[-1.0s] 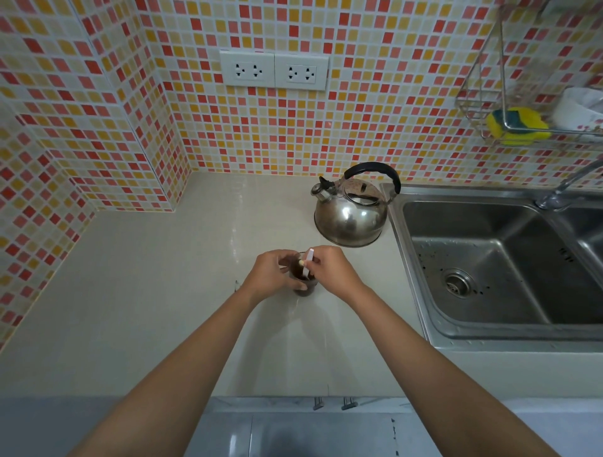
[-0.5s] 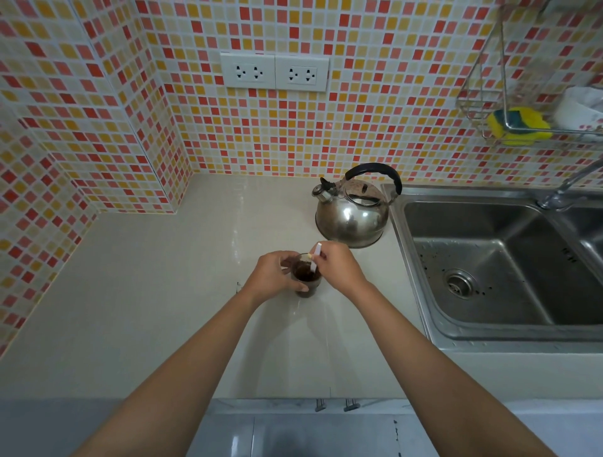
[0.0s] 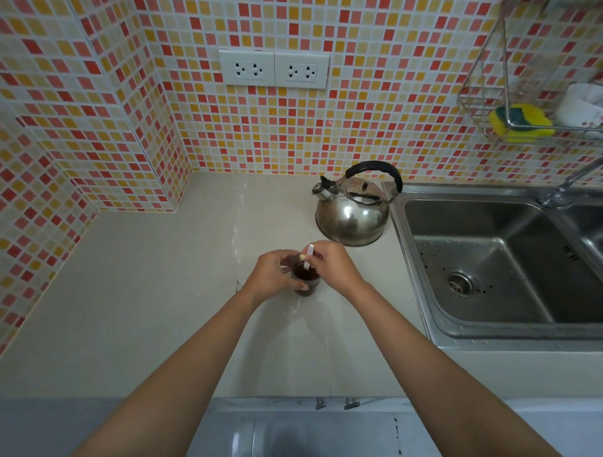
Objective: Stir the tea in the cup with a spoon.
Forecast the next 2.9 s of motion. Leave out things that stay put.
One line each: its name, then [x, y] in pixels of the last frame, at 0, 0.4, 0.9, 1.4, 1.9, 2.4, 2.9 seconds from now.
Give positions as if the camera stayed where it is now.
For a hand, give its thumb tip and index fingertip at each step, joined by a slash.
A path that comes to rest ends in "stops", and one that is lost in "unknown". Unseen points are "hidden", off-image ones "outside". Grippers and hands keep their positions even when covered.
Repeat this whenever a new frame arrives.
white plastic spoon: [308, 258] [328, 257] [314, 260] [318, 261] [315, 259] [324, 261] [324, 262]
right hand: [307, 257]/[304, 261] [332, 250]/[325, 252] [312, 255]/[308, 262] [315, 257]/[314, 265] [315, 255]/[311, 261] [330, 263]/[321, 271] [322, 265]/[317, 269]

